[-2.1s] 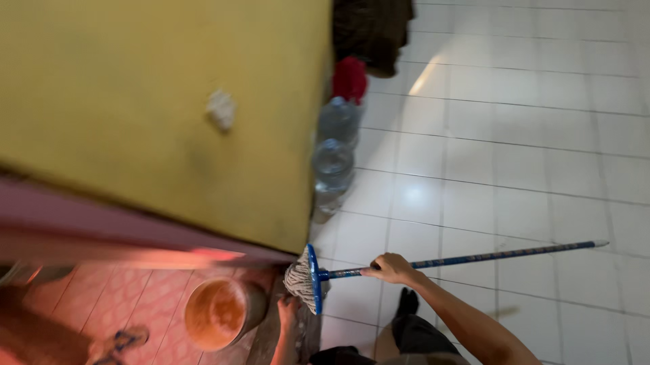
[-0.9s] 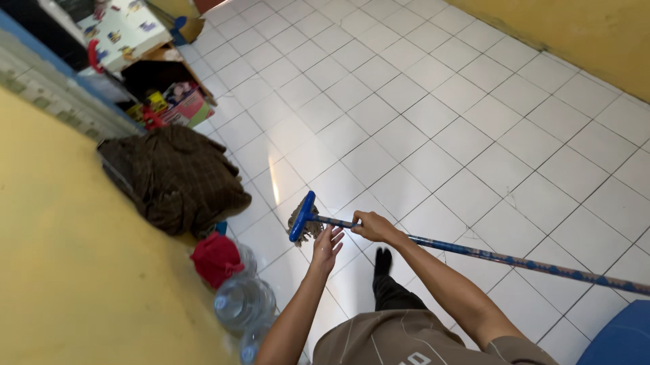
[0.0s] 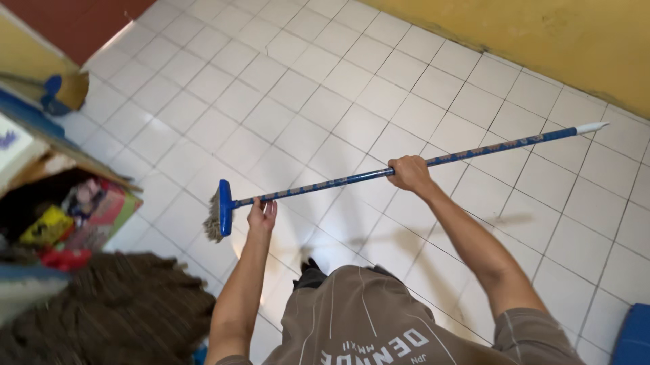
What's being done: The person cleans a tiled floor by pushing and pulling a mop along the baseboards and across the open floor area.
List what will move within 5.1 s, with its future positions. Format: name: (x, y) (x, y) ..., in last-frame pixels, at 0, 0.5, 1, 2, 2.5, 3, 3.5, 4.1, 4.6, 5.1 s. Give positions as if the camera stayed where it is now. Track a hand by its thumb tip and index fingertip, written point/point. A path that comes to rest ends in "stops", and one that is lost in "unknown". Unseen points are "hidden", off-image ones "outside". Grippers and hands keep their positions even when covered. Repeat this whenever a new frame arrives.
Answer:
blue-handled string mop: (381, 173) (324, 113) (322, 46) outside outside outside outside outside outside outside
left hand: (253, 195)/(261, 193) (309, 123)/(310, 109) (288, 66)/(293, 59) outside outside outside outside outside outside outside
right hand: (388, 180)/(393, 175) (333, 118)/(335, 115) (334, 42)/(340, 39) outside outside outside outside outside outside outside

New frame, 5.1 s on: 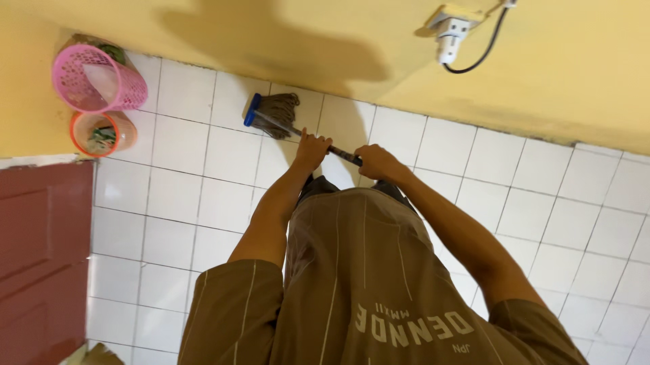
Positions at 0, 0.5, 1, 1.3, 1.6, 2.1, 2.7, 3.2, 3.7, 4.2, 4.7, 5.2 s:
blue-handled string mop: (292, 130) (263, 124) (259, 117) (297, 127) (361, 137) (365, 136) (267, 109) (319, 114) (452, 137) (419, 138) (320, 126) (276, 139)
left hand: (327, 151)/(327, 144) (309, 159)/(309, 152) (299, 142)/(296, 120) (340, 159)/(347, 133) (401, 163)/(409, 140) (403, 152)/(400, 145) (306, 132)/(303, 119) (365, 145)/(364, 129) (492, 156)/(490, 142) (453, 150)/(448, 144) (359, 139)/(354, 133) (322, 165)/(317, 148)
right hand: (364, 171)/(357, 161) (324, 167)/(321, 161) (322, 152)/(317, 143) (383, 167)/(372, 155) (455, 166)/(448, 162) (449, 161)/(442, 160) (333, 145)/(332, 139) (402, 160)/(392, 145) (559, 169)/(559, 172) (511, 163)/(509, 165) (393, 149)/(393, 147) (343, 182)/(340, 172)

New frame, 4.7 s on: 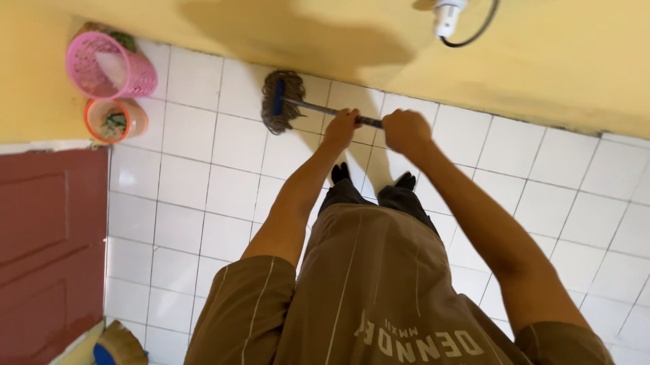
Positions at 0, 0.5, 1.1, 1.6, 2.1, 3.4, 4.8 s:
blue-handled string mop: (320, 108) (278, 123) (442, 149) (512, 156) (407, 129) (596, 148) (463, 148)
left hand: (362, 123)/(357, 117) (325, 150)/(320, 133) (497, 173)/(499, 148) (558, 170)/(553, 166) (447, 144)/(444, 135) outside (513, 173)/(513, 145)
right hand: (394, 132)/(394, 130) (344, 167)/(342, 157) (558, 181)/(555, 175) (640, 190)/(629, 187) (484, 156)/(481, 154) outside (546, 180)/(538, 175)

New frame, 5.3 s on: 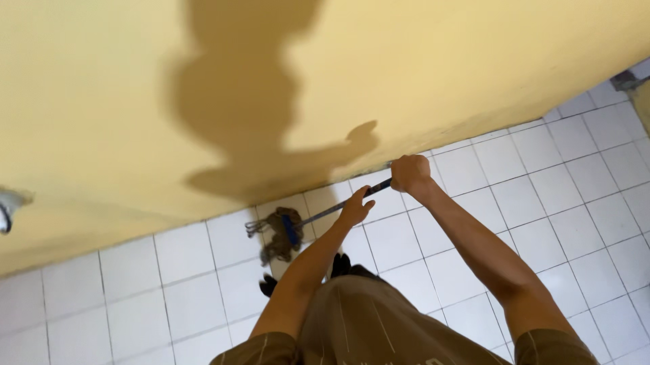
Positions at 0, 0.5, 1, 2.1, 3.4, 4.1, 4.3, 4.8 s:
blue-handled string mop: (323, 214) (295, 222) (194, 269) (268, 215) (77, 304) (213, 257) (262, 236) (270, 231)
left hand: (376, 200)/(369, 183) (342, 204)/(337, 202) (245, 255)/(241, 247) (323, 193)/(315, 188) (147, 296)/(143, 285) (284, 231)/(275, 220) (329, 213)/(322, 201) (325, 217)/(320, 217)
right hand: (402, 177)/(403, 178) (359, 197)/(366, 192) (262, 249)/(264, 245) (329, 188)/(331, 183) (138, 303)/(144, 303) (288, 230)/(288, 226) (329, 212)/(329, 206) (337, 213)/(335, 206)

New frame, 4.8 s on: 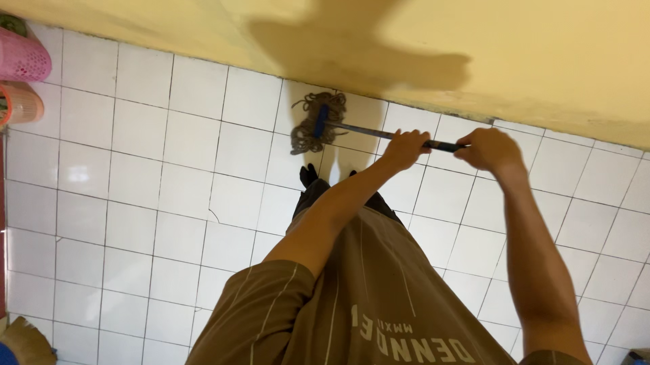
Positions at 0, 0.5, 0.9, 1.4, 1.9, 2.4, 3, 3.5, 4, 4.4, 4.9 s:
blue-handled string mop: (371, 133) (279, 118) (282, 116) (432, 134) (484, 146) (367, 151) (342, 157) (518, 180) (560, 183) (493, 156) (399, 143)
left hand: (431, 149)/(424, 145) (330, 146)/(327, 135) (337, 144)/(328, 126) (496, 157)/(490, 143) (540, 159)/(532, 151) (416, 173)/(413, 162) (401, 178)/(390, 161) (576, 210)/(575, 182) (609, 197)/(606, 191) (537, 175)/(535, 169) (435, 173)/(433, 160)
right hand: (461, 155)/(460, 147) (346, 157)/(351, 156) (356, 156)/(354, 149) (536, 167)/(531, 165) (598, 169)/(595, 168) (442, 189)/(444, 184) (425, 190)/(420, 183) (644, 213)/(636, 213) outside (587, 192)/(586, 190) (476, 191)/(463, 180)

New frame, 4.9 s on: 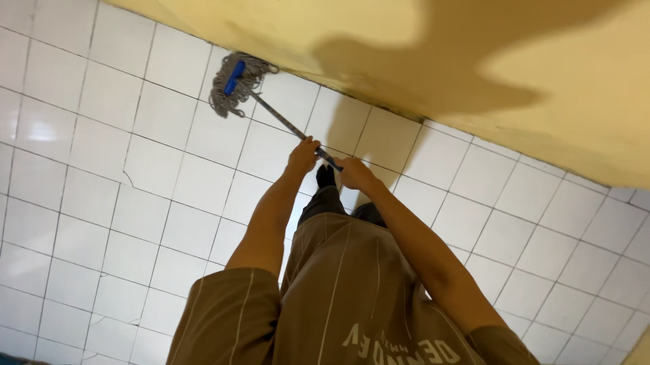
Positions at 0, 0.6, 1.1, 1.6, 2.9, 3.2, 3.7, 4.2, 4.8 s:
blue-handled string mop: (276, 115) (387, 149) (483, 180) (405, 150) (484, 166) (556, 190) (535, 184) (438, 161) (425, 178)
left hand: (321, 154)/(320, 141) (437, 176)/(443, 152) (535, 205)/(531, 197) (438, 182)/(439, 172) (537, 208)/(534, 183) (603, 222)/(602, 206) (571, 209)/(568, 199) (470, 192)/(468, 181) (471, 211)/(470, 190)
right hand: (343, 174)/(336, 162) (482, 191)/(480, 187) (595, 231)/(593, 223) (476, 204)/(474, 200) (587, 223)/(582, 219) outside (636, 231)/(635, 231) (511, 209)/(506, 208) (503, 230)/(494, 224)

